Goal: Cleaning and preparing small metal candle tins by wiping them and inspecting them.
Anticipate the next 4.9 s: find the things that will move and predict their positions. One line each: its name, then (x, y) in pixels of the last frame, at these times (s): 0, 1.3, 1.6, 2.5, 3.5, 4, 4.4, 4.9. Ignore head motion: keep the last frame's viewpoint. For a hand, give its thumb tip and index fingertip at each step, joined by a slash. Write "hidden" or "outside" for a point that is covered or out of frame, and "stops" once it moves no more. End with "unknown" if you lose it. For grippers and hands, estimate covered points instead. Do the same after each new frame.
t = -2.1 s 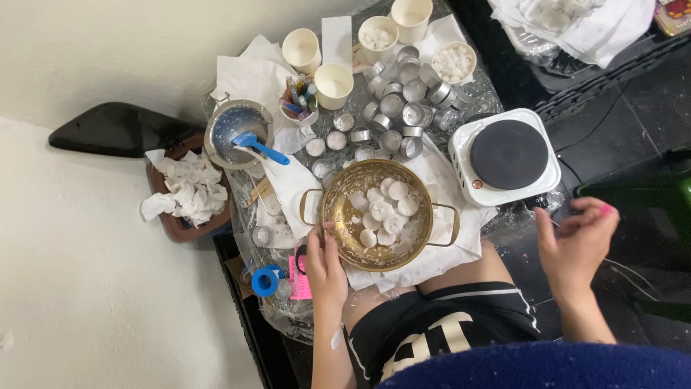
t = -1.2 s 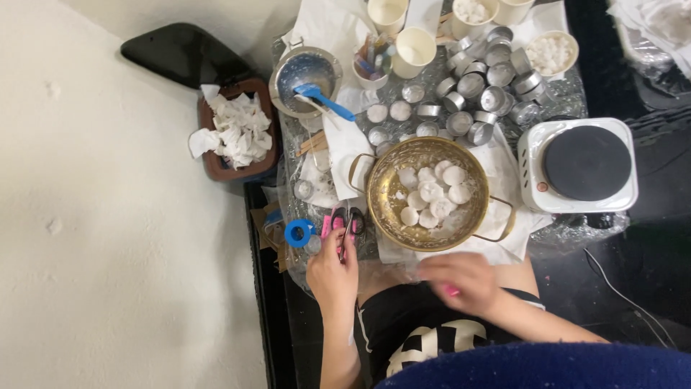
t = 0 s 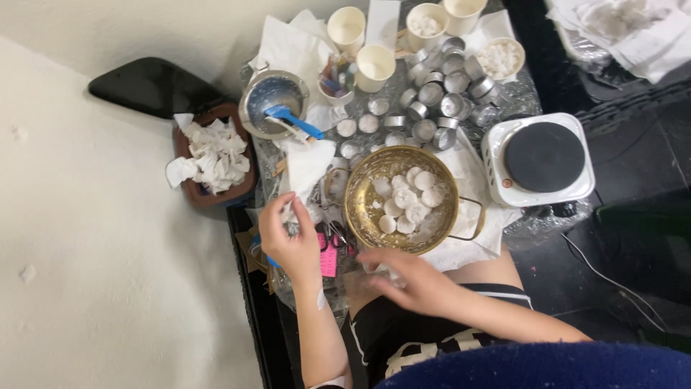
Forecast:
white paper tissue: (308, 169) (489, 187) (494, 190) (513, 210) (501, 195) (510, 223) (529, 225) (521, 212)
left hand: (294, 199)/(290, 195) (483, 189)/(477, 174) (487, 198)/(492, 181) (507, 221)/(516, 208) (491, 225)/(487, 214) (514, 252)/(511, 239) (496, 251)/(491, 241) (516, 252)/(525, 228)
right hand: (374, 291)/(359, 263) (574, 233)/(580, 223) (583, 227)/(588, 218) (573, 222)/(575, 217) (566, 249)/(580, 247) (516, 247)/(532, 235) (557, 241)/(570, 232) (537, 224)/(547, 223)

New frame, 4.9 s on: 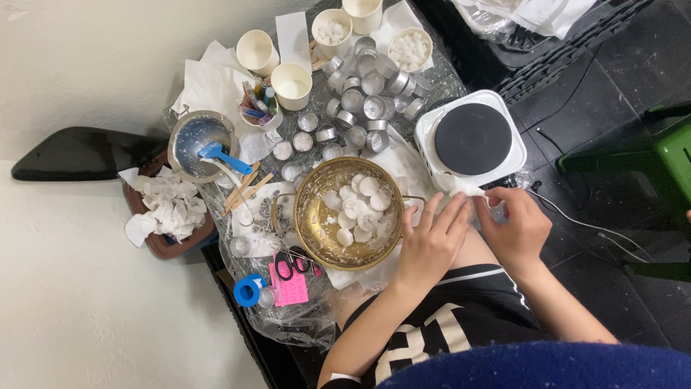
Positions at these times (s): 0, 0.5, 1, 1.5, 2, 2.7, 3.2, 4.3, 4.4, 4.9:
white paper tissue: (462, 188) (456, 182) (441, 180) (428, 172) (422, 165) (415, 163) (410, 154) (414, 191) (407, 198) (398, 230)
left hand: (465, 228)/(467, 204) (463, 218)/(458, 189) (428, 221)/(428, 199) (419, 233)/(419, 210) (417, 233)/(415, 213) (411, 202)/(401, 179) (415, 178)/(414, 154) (402, 212)/(404, 201) (401, 224)/(402, 213) (407, 253)/(396, 222)
right hand: (478, 197)/(486, 194) (472, 209)/(473, 188) (451, 212)/(455, 188) (435, 208)/(438, 179) (440, 207)/(432, 170) (545, 186)/(548, 165) (556, 178)/(564, 160) (433, 214)/(436, 189) (429, 215)/(431, 203) (416, 240)/(410, 230)

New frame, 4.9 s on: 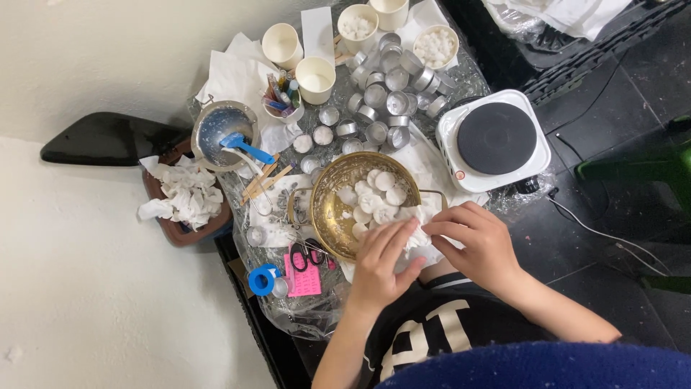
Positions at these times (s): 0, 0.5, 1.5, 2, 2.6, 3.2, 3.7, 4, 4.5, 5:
white paper tissue: (416, 227) (416, 226) (452, 164) (458, 170) (466, 174) (483, 179) (513, 184) (479, 187) (482, 193) (452, 185)
left hand: (423, 251)/(414, 219) (419, 230)/(411, 221) (446, 176)/(446, 162) (456, 186)/(461, 173) (472, 193)/(470, 178) (488, 195)/(485, 176) (516, 196)/(515, 180) (482, 209)/(481, 188) (485, 213)/(486, 190) (452, 204)/(454, 184)
right hand: (433, 238)/(428, 227) (428, 241)/(430, 220) (561, 177)/(567, 168) (551, 170)/(549, 157) (678, 195)/(688, 198) (587, 192)/(587, 193) (595, 194)/(601, 181) (603, 191)/(611, 174) (572, 209)/(583, 185) (563, 215)/(571, 192)

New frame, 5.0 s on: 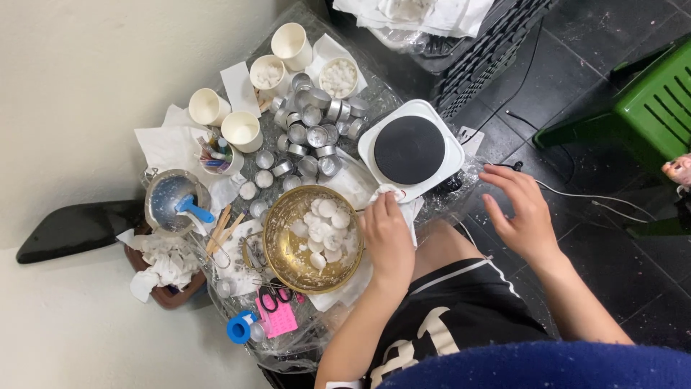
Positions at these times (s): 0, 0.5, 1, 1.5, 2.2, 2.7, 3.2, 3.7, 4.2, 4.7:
white paper tissue: (385, 193) (414, 189) (368, 164) (437, 197) (453, 180) (376, 174) (423, 198) (346, 227) (333, 246) (336, 243)
left hand: (392, 211)/(388, 192) (420, 204)/(416, 186) (370, 178)/(371, 162) (429, 214)/(433, 195) (451, 195)/(452, 180) (375, 190)/(372, 189) (421, 210)/(421, 208) (355, 245)/(346, 233) (337, 258)/(331, 252) (342, 257)/(332, 250)
right hand: (484, 197)/(482, 175) (475, 203)/(472, 187) (476, 206)/(472, 190) (503, 192)/(501, 181) (525, 179)/(528, 170) (525, 177)/(527, 169) (525, 177)/(527, 168) (510, 182)/(511, 180) (358, 258)/(352, 236) (348, 268)/(343, 247)

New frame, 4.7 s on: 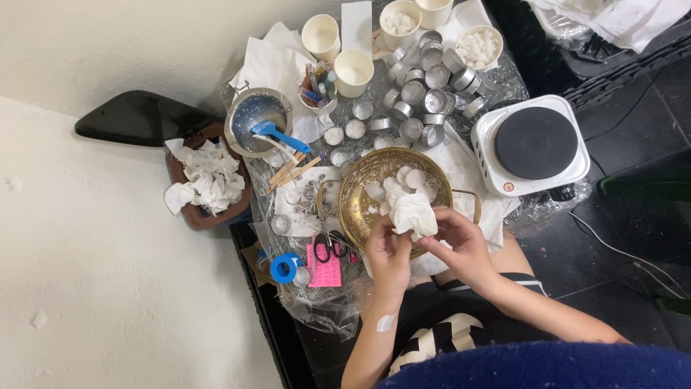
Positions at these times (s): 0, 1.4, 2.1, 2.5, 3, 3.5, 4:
left hand: (412, 231)/(403, 220) (450, 224)/(451, 215) (462, 230)/(460, 214) (450, 251)/(446, 235) (387, 247)/(379, 233) (374, 252)/(352, 237) (356, 249)/(346, 239)
right hand: (422, 243)/(422, 221) outside (602, 163)/(647, 121) (527, 217)/(551, 173) (437, 260)/(430, 231) (428, 252)/(421, 232) (430, 252)/(424, 243)

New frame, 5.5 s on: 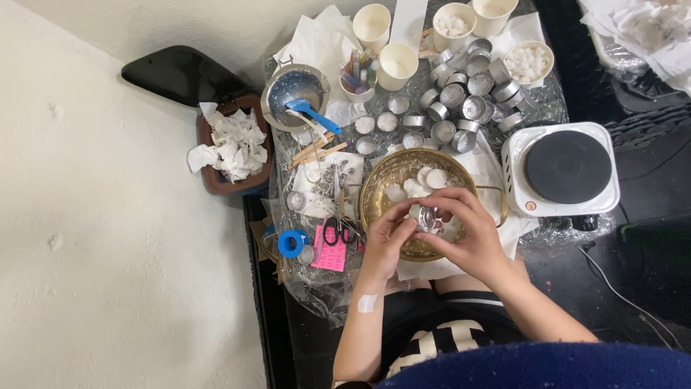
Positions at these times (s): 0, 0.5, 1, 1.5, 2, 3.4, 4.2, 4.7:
small pink-handled tool: (360, 243) (360, 243) (360, 243) hidden hidden hidden (404, 257) (408, 257)
small metal tealight tin: (424, 217) (420, 219) (423, 217) (422, 216) (423, 211) (431, 209) (419, 228) (420, 241)
left hand: (410, 219)/(418, 200) (403, 223)/(413, 204) (421, 231)/(412, 224) (392, 215)/(391, 211) (364, 223)/(353, 225) (348, 221)/(344, 222) (395, 221)/(413, 215) (398, 228)/(431, 230)
right hand: (420, 238)/(425, 202) (428, 236)/(431, 202) (431, 234)/(425, 205) (428, 231)/(425, 206) (432, 225)/(429, 199) (438, 231)/(467, 179) (427, 247)/(439, 218) (434, 222)/(425, 218)

